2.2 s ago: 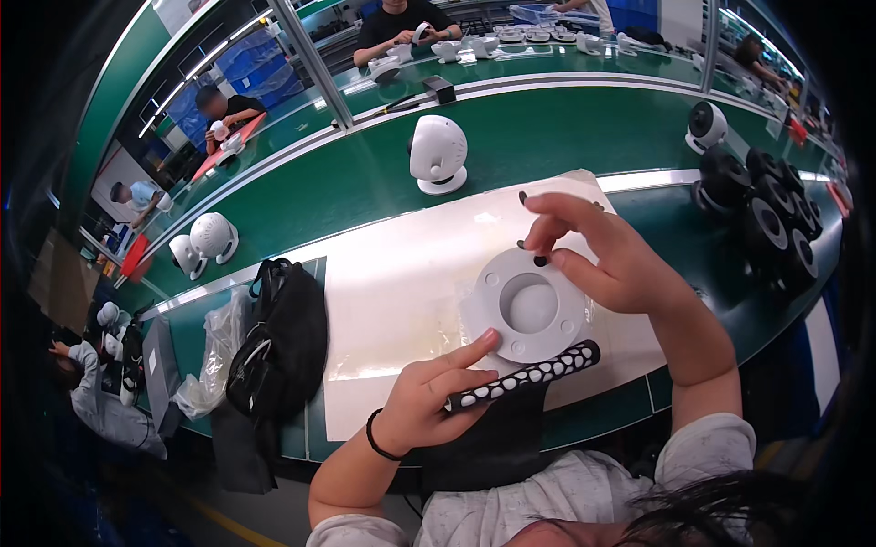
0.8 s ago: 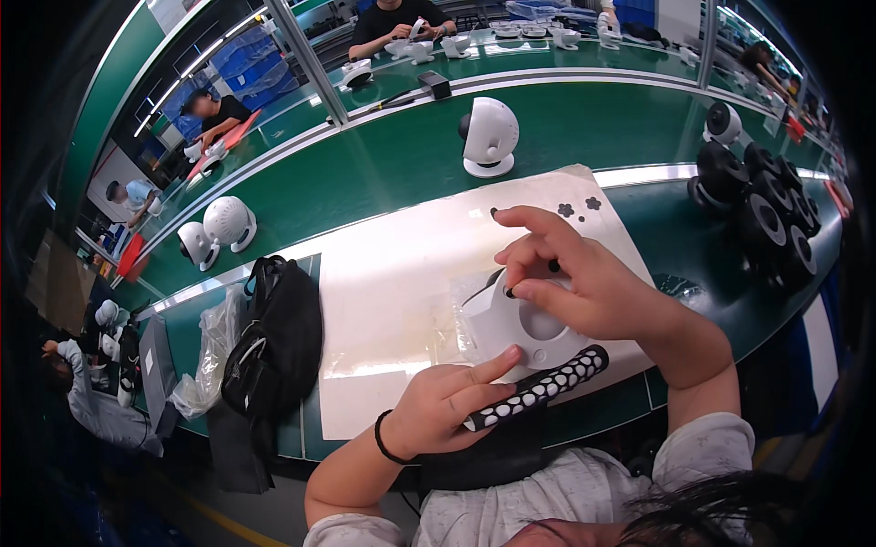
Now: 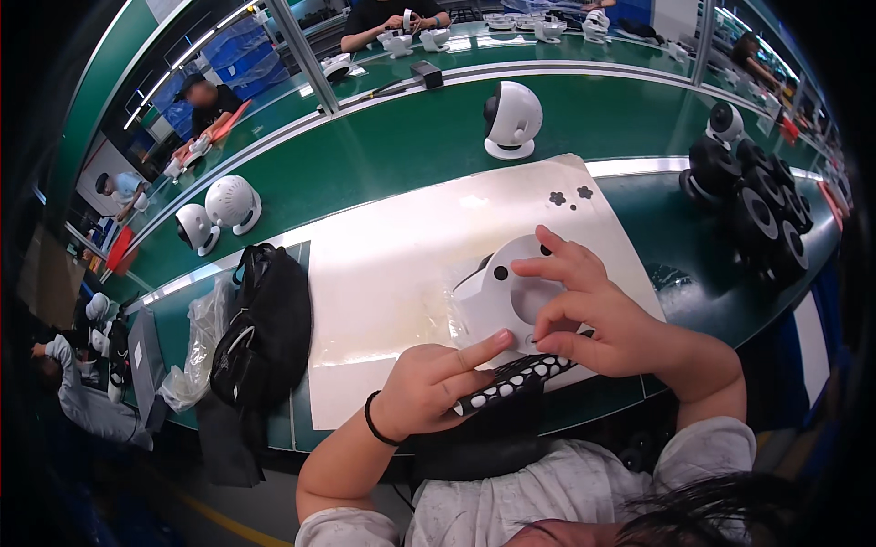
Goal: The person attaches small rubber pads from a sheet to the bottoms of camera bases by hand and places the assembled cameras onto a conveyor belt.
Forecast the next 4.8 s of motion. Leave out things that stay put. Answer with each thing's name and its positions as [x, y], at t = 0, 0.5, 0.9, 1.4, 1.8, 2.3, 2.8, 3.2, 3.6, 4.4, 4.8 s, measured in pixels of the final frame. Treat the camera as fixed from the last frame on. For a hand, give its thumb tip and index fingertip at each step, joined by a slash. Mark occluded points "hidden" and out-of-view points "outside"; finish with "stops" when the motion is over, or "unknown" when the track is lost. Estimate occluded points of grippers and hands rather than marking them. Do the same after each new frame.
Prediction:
black sheet of rubber pads: [506, 401] [491, 406] [479, 408] [465, 411] [454, 408] [448, 411] [410, 391] [387, 388] [384, 395] [365, 424] [352, 405]
white round camera: [520, 298] [520, 298] [520, 298] [520, 298] [520, 298] [457, 315] [410, 135] [351, 156] stops
white round camera: [512, 119] [512, 119] [512, 119] [512, 119] [512, 119] [512, 119] [512, 119] [512, 119] [536, 140] [399, 326] [393, 313]
left hand: [479, 391]/[486, 376] [469, 390]/[471, 380] [455, 398]/[459, 382] [441, 400]/[444, 385] [420, 405]/[422, 392] [413, 404]/[413, 393] [394, 390]/[383, 376] [373, 392]/[367, 377] [375, 394]/[367, 370] [340, 419]/[335, 412] [333, 396]/[317, 395]
right hand: [548, 348]/[550, 343] [535, 353]/[533, 345] [532, 387]/[525, 354] [504, 409]/[505, 413] [525, 349]/[526, 337] [507, 339]/[492, 312] [446, 172]/[447, 164] [505, 160]/[523, 149] [555, 153]/[565, 143] [398, 295]/[403, 276] [362, 400]/[326, 369]

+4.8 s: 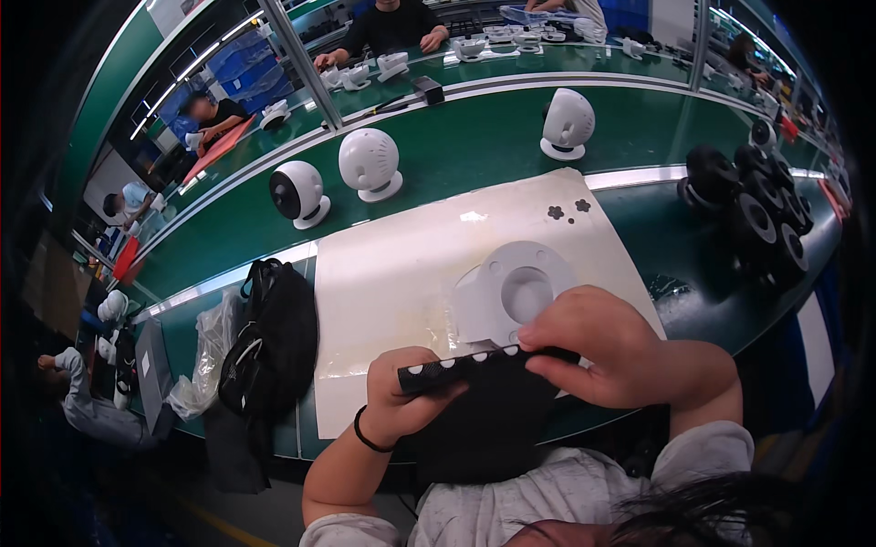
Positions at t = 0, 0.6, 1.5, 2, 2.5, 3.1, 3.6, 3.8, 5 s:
black sheet of rubber pads: [487, 390] [474, 396] [464, 408] [475, 398] [463, 391] [457, 387] [457, 387] [452, 391] [436, 394]
left hand: [462, 384]/[445, 386] [466, 387]/[456, 387] [463, 392]/[459, 375] [455, 394]/[455, 377] [440, 389]/[436, 372] [435, 386]/[427, 374] [435, 382]/[427, 370] stops
right hand: [541, 369]/[525, 333] [524, 413]/[494, 419] [494, 385]/[479, 363] [516, 272]/[518, 262] [516, 294]/[510, 259] [459, 269]/[443, 230] [461, 265]/[440, 239] [465, 282]/[439, 252] [463, 362]/[418, 336]

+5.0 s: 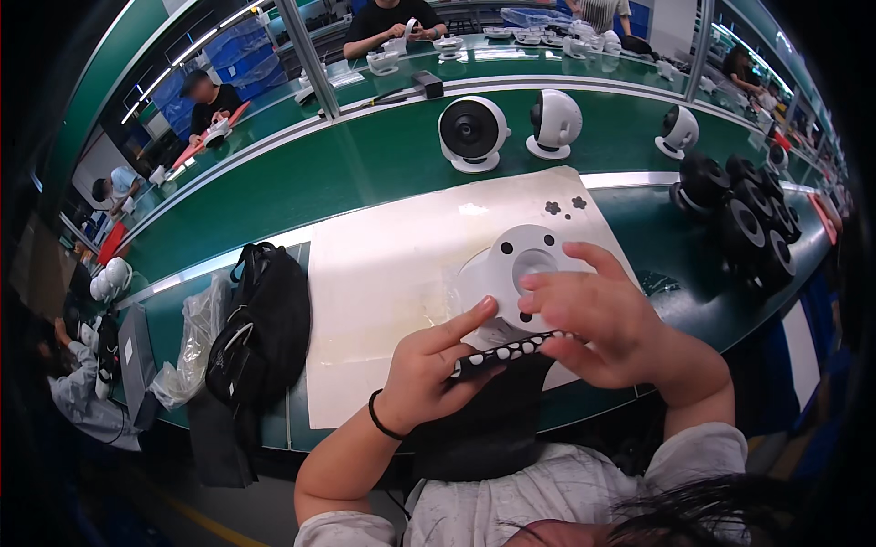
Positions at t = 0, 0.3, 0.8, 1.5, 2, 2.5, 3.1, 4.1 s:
black sheet of rubber pads: [495, 387] [497, 386] [493, 383] [486, 382] [492, 377] [488, 371] [478, 363] [481, 348]
white round camera: [520, 280] [520, 280] [520, 280] [520, 280] [520, 280] [501, 265] [469, 125] [557, 112]
white round camera: [554, 123] [554, 123] [554, 123] [554, 123] [554, 123] [554, 123] [554, 123] [656, 129]
left hand: [491, 371]/[483, 357] [494, 367]/[482, 357] [489, 363]/[483, 350] [479, 361]/[471, 352] [475, 359]/[473, 348] [464, 363]/[458, 357] [454, 363]/[445, 356] [450, 331]/[444, 321]
right hand: [547, 351]/[521, 323] [535, 338]/[515, 297] [561, 311]/[553, 222] [541, 352]/[534, 336] [574, 304]/[568, 276] [534, 263]/[530, 268] [471, 178]/[471, 173] [640, 163]/[636, 158]

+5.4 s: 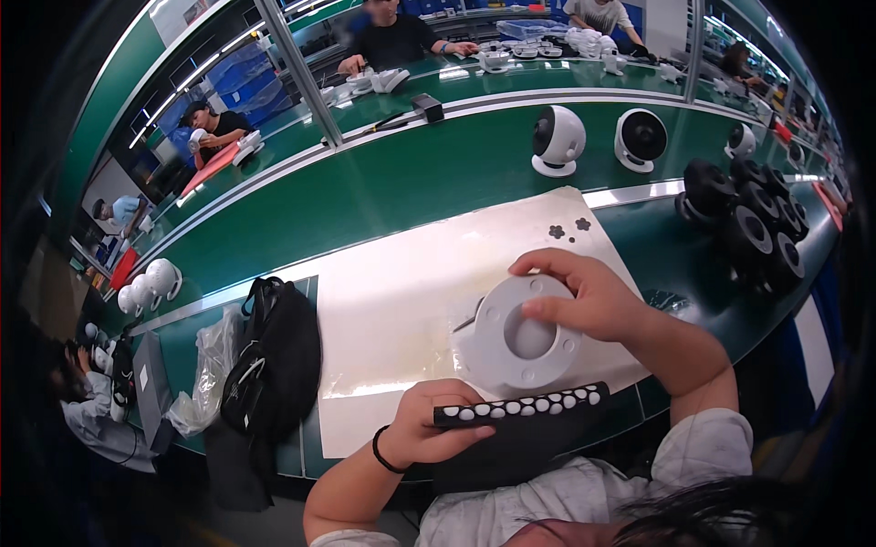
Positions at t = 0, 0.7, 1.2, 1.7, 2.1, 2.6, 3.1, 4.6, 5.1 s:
black sheet of rubber pads: [517, 427] [499, 406] [496, 404] [500, 405] [494, 410] [494, 413] [516, 419] stops
left hand: [484, 431]/[473, 424] [473, 388]/[457, 373] [464, 392]/[455, 389] [467, 394]/[458, 391] [469, 395]/[465, 388] [479, 399]/[472, 392] [489, 411]/[499, 395] [487, 420]/[501, 396] [488, 420]/[500, 397]
right hand: [528, 308]/[511, 273] [550, 379]/[534, 341] [567, 354]/[557, 335] [563, 369]/[554, 352] [557, 382]/[536, 376] [538, 425]/[514, 458] [555, 281]/[557, 188] [523, 303]/[496, 222] [519, 305]/[493, 230]

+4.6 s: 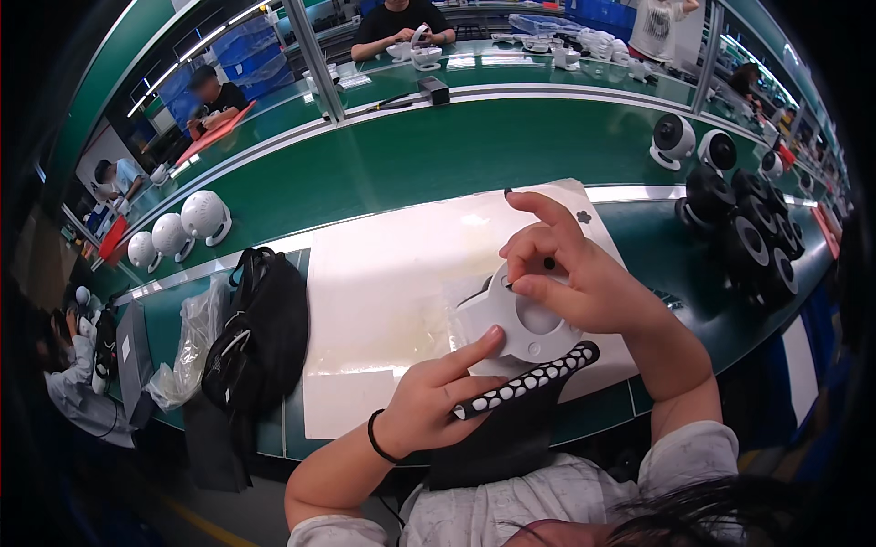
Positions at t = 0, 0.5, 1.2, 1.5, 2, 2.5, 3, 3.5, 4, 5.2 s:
black sheet of rubber pads: [513, 408] [513, 409] [511, 411] [506, 412] [502, 416] [500, 417] [499, 418] [500, 414] [497, 415] [506, 406]
left hand: [481, 405]/[499, 380] [483, 405]/[498, 381] [482, 408]/[495, 384] [482, 397]/[496, 377] [481, 397]/[498, 376] [479, 397]/[494, 376] [479, 398]/[496, 378] [483, 398]/[485, 388] [486, 393]/[473, 393] [482, 392]/[468, 393]
right hand: [527, 285]/[507, 201] [523, 288]/[504, 209] [533, 283]/[508, 225] [550, 314]/[534, 271] [545, 359]/[546, 355] [549, 356]/[553, 353] [544, 356]/[550, 350] [549, 391]/[550, 346] [537, 391]/[529, 390] [579, 332]/[578, 323]

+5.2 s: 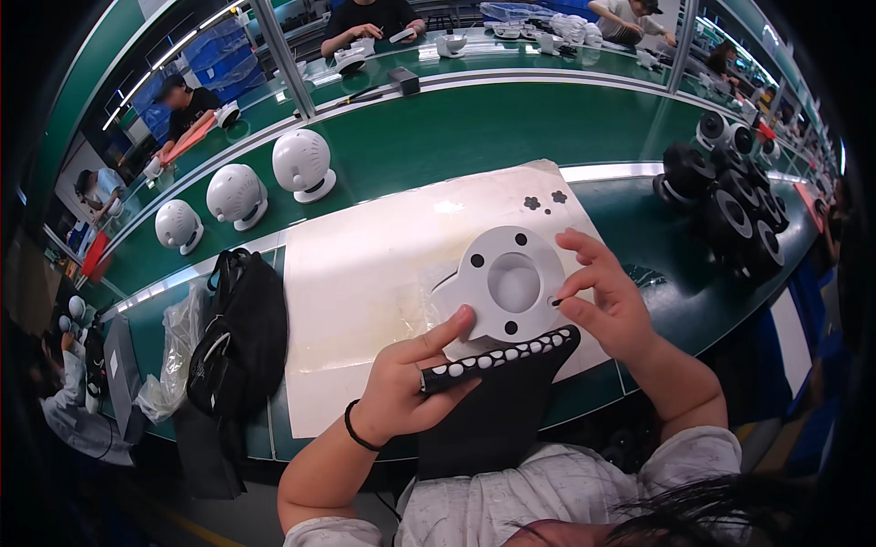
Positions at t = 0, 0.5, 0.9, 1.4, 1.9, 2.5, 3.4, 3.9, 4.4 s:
black sheet of rubber pads: [493, 391] [492, 395] [493, 392] [484, 373] [475, 367] [459, 371] [471, 391] stops
white round camera: [502, 287] [502, 287] [505, 288] [524, 125] stops
white round camera: [304, 164] [304, 164] [304, 164] [304, 164] [304, 164] [403, 164] [492, 279] stops
left hand: [467, 379]/[453, 380] [466, 381]/[467, 371] [468, 379]/[459, 377] [466, 366]/[467, 337] [459, 362]/[465, 311] [447, 350]/[449, 322] [440, 380]/[428, 376] stops
right hand: [562, 312]/[560, 302] [566, 330]/[562, 307] [555, 297]/[538, 271] [518, 163]/[518, 152] [412, 191]/[416, 179] [438, 158]/[441, 146] [539, 359]/[543, 287] [552, 346]/[546, 315] [548, 351]/[549, 333]

